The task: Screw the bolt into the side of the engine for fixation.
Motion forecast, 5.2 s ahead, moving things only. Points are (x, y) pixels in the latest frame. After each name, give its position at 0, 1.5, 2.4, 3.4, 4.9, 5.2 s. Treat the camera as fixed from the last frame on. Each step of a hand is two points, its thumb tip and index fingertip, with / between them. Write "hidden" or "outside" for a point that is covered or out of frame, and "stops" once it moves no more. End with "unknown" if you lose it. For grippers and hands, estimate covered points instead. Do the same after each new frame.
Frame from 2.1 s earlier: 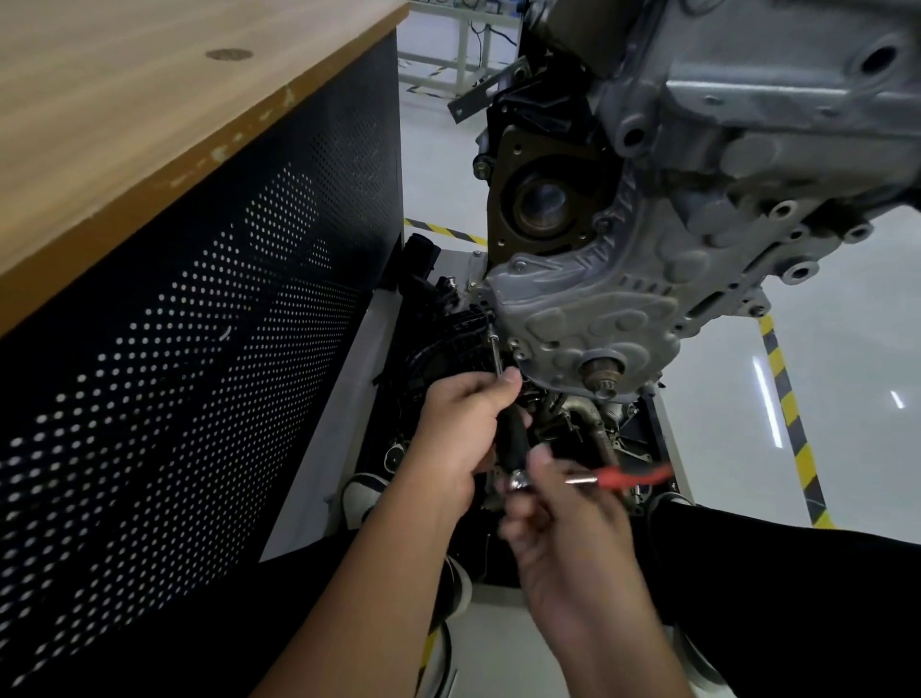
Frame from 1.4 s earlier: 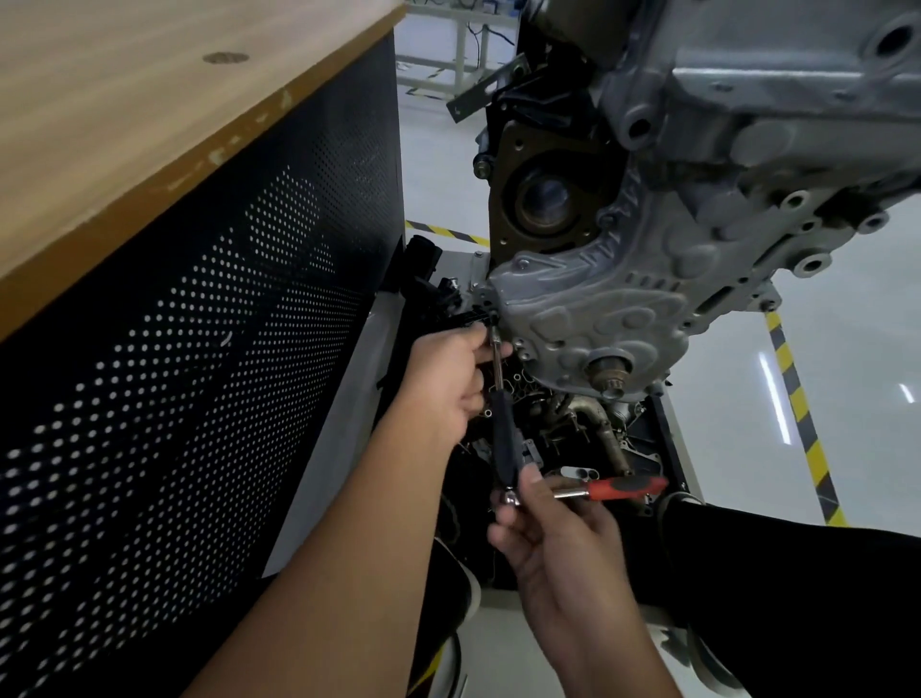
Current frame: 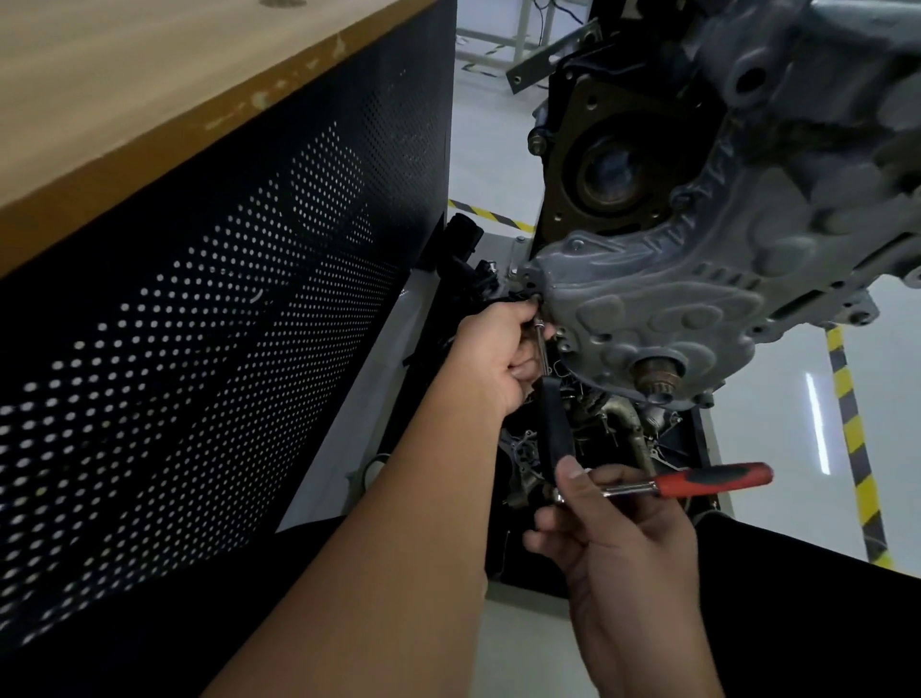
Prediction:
red-handled ratchet with black socket extension: (558, 446) (576, 440) (550, 436) (544, 435) (517, 501) (527, 490)
small dark bolt: hidden hidden hidden hidden (463, 359) (479, 370)
left hand: (534, 310)/(543, 319) (592, 384)/(590, 407) (574, 362)/(568, 388) (567, 351)/(576, 372) (472, 368)/(476, 373) (476, 378)/(491, 375)
right hand: (562, 463)/(585, 478) (630, 451)/(597, 443) (593, 453)/(556, 447) (576, 463)/(522, 436) (539, 542)/(501, 480) (544, 523)/(515, 471)

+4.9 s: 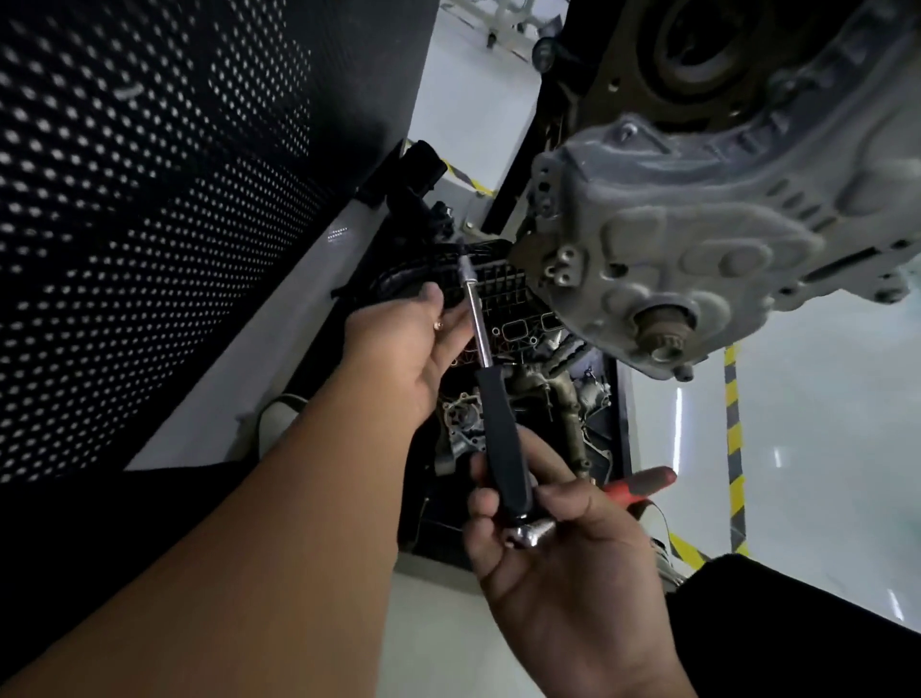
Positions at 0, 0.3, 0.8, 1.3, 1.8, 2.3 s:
small dark bolt: (462, 248) (472, 276) hidden hidden hidden hidden
small silver nut: (437, 325) (430, 342) (479, 293) hidden hidden hidden
left hand: (441, 291)/(444, 299) (441, 307)/(460, 306) (485, 261)/(482, 273) unknown
right hand: (534, 510)/(482, 425) (536, 487)/(494, 418) unknown

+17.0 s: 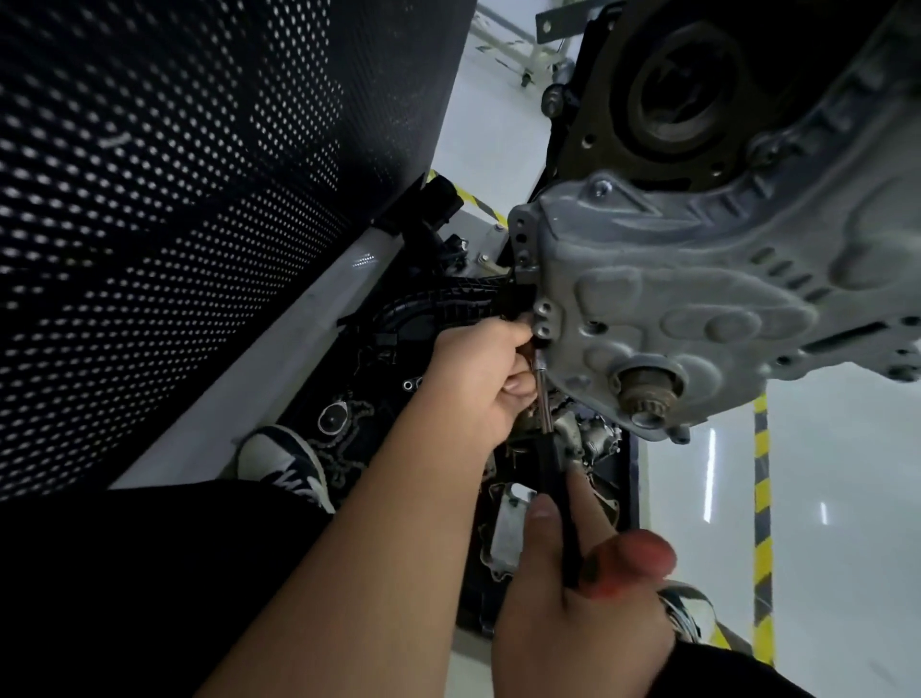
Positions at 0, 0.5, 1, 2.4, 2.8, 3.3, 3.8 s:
red-handled ratchet with black socket extension: hidden (539, 481) (515, 486) (503, 486) (501, 499) (519, 508) (495, 494)

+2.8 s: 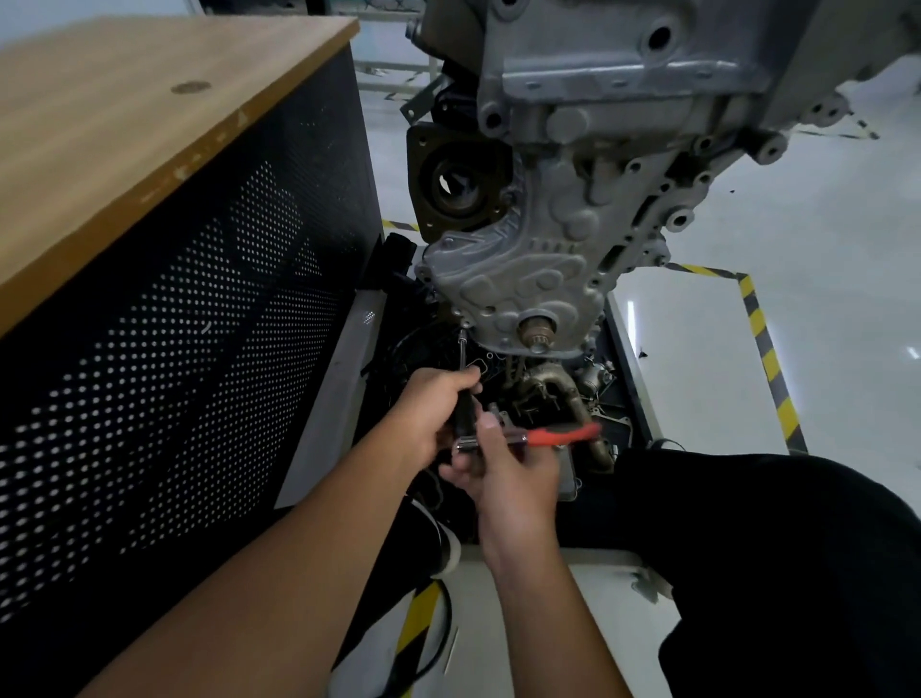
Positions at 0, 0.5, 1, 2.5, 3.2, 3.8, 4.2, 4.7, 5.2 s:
red-handled ratchet with black socket extension: (465, 422) (475, 422) (462, 421) (459, 428) (454, 437) (465, 446) (450, 435) (460, 429) (468, 430)
left hand: (479, 370)/(482, 393) (478, 371)/(487, 409) (469, 376)/(470, 399) (477, 381)/(474, 404) (461, 389)/(470, 410) (475, 387)/(485, 403) (463, 376)/(471, 395) (471, 382)/(478, 393) (477, 381)/(483, 394)
right hand: (484, 416)/(481, 421) (490, 417)/(481, 424) (479, 424)/(465, 425) (448, 439)/(450, 445) (436, 464)/(441, 470) (465, 456)/(461, 457) (437, 438)/(450, 436) (446, 443)/(457, 431) (459, 447)/(468, 451)

